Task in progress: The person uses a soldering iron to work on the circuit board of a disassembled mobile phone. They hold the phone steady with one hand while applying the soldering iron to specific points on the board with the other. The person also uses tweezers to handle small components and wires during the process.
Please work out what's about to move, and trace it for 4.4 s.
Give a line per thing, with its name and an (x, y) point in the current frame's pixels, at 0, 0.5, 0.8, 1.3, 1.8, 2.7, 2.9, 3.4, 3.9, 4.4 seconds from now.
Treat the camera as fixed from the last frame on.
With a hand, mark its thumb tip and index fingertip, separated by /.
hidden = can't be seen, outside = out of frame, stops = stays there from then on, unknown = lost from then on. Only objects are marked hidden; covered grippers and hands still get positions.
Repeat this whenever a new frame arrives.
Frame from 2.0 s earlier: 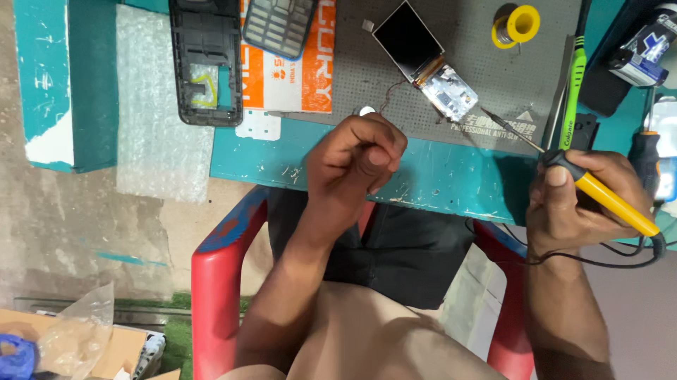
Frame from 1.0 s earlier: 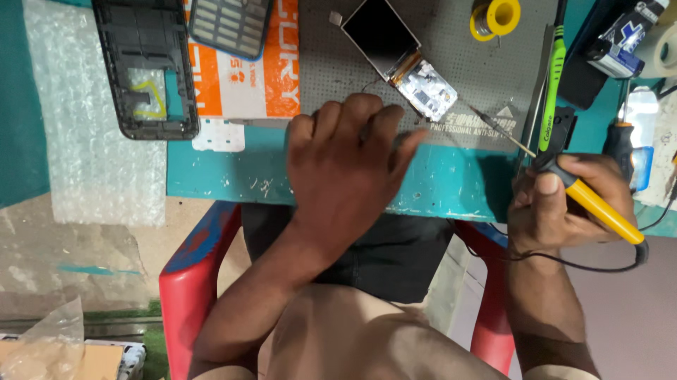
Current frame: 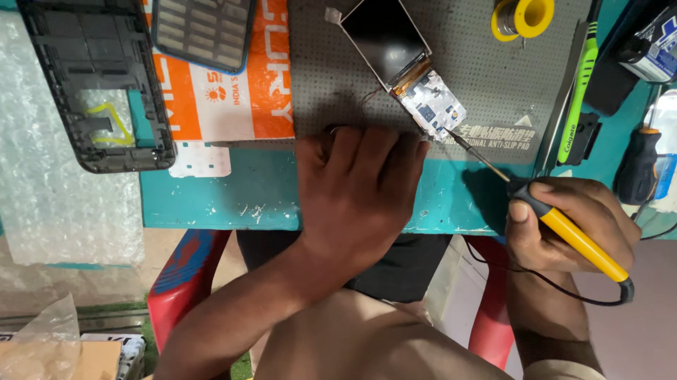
yellow-handled soldering iron: (552, 217) (553, 218) (545, 218) (536, 221) (539, 223) (539, 223) (530, 217) (535, 222) (539, 226) (540, 228)
phone circuit board with attached screen: (409, 73) (408, 75) (398, 74) (393, 67) (393, 68) (387, 69) (377, 64) (377, 68) (387, 74) (387, 76)
left hand: (414, 150)/(409, 140) (405, 153)/(405, 151) (403, 146)/(396, 148) (404, 140)/(391, 146) (400, 137)/(387, 150) (397, 142)/(383, 152) (389, 136)/(375, 145) (388, 139)/(374, 151) (397, 144)/(382, 156) (398, 146)/(386, 153)
right hand: (514, 202)/(541, 194) (516, 202)/(542, 197) (508, 201)/(535, 198) (496, 210)/(527, 206) (497, 209)/(529, 203) (495, 209)/(528, 201) (489, 205)/(517, 195) (491, 209)/(523, 200) (495, 212)/(527, 203) (497, 214)/(528, 204)

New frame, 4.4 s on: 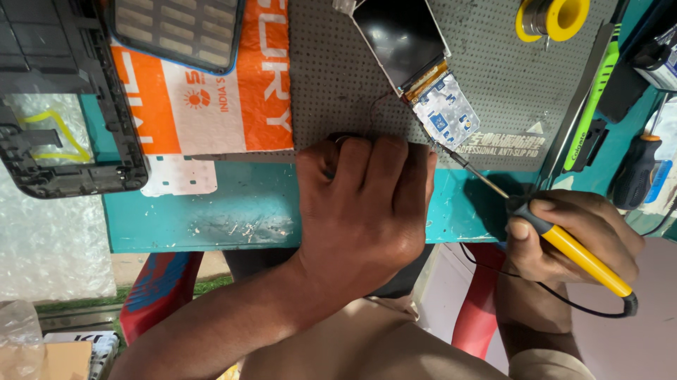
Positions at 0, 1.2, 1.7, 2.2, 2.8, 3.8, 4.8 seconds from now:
yellow-handled soldering iron: (553, 233) (599, 243) (588, 235) (592, 231) (592, 230) (597, 229) (617, 252)
left hand: (423, 153)/(410, 161) (429, 155)/(420, 145) (433, 153)/(424, 143) (434, 152)/(426, 141) (433, 152)/(425, 139) (433, 152)/(425, 139) (432, 153)/(421, 145)
right hand: (509, 218)/(539, 207) (582, 217)/(611, 223) (572, 205)/(599, 217) (573, 202)/(602, 212) (574, 199)/(601, 211) (576, 201)/(604, 211) (596, 239)/(623, 233)

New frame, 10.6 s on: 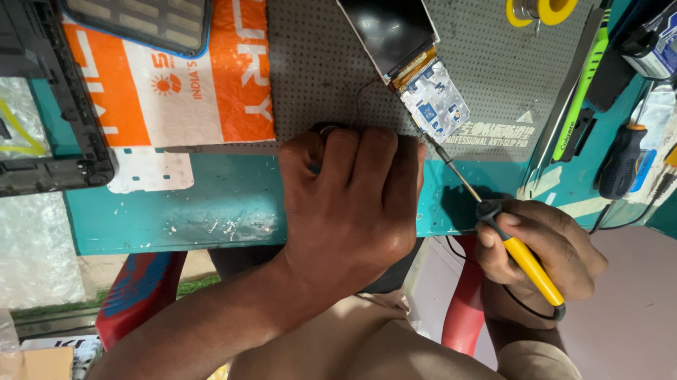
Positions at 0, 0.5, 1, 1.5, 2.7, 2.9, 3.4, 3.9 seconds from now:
left hand: (406, 153)/(399, 150) (404, 166)/(401, 139) (402, 174)/(400, 131) (405, 174)/(400, 137) (404, 169)/(400, 136) (404, 160)/(399, 135) (408, 153)/(393, 150) (410, 155)/(391, 160)

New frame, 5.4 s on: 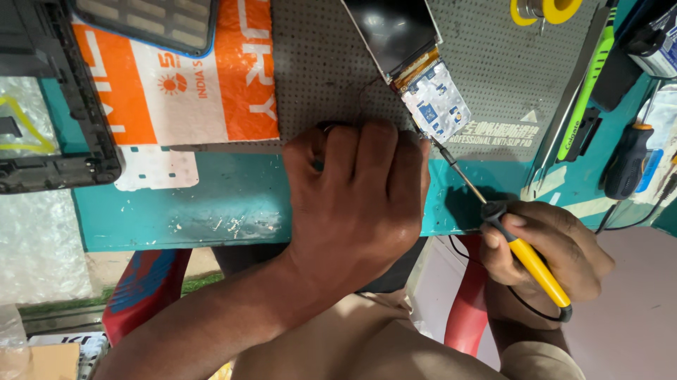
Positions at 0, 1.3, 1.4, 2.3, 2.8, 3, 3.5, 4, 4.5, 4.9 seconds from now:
left hand: (418, 144)/(396, 159) (405, 161)/(395, 141) (404, 162)/(394, 146) (403, 169)/(394, 145) (404, 161)/(391, 151) (405, 169)/(394, 146) (404, 170)/(394, 141) (404, 171)/(395, 147) (402, 173)/(392, 145) (394, 174)/(393, 141)

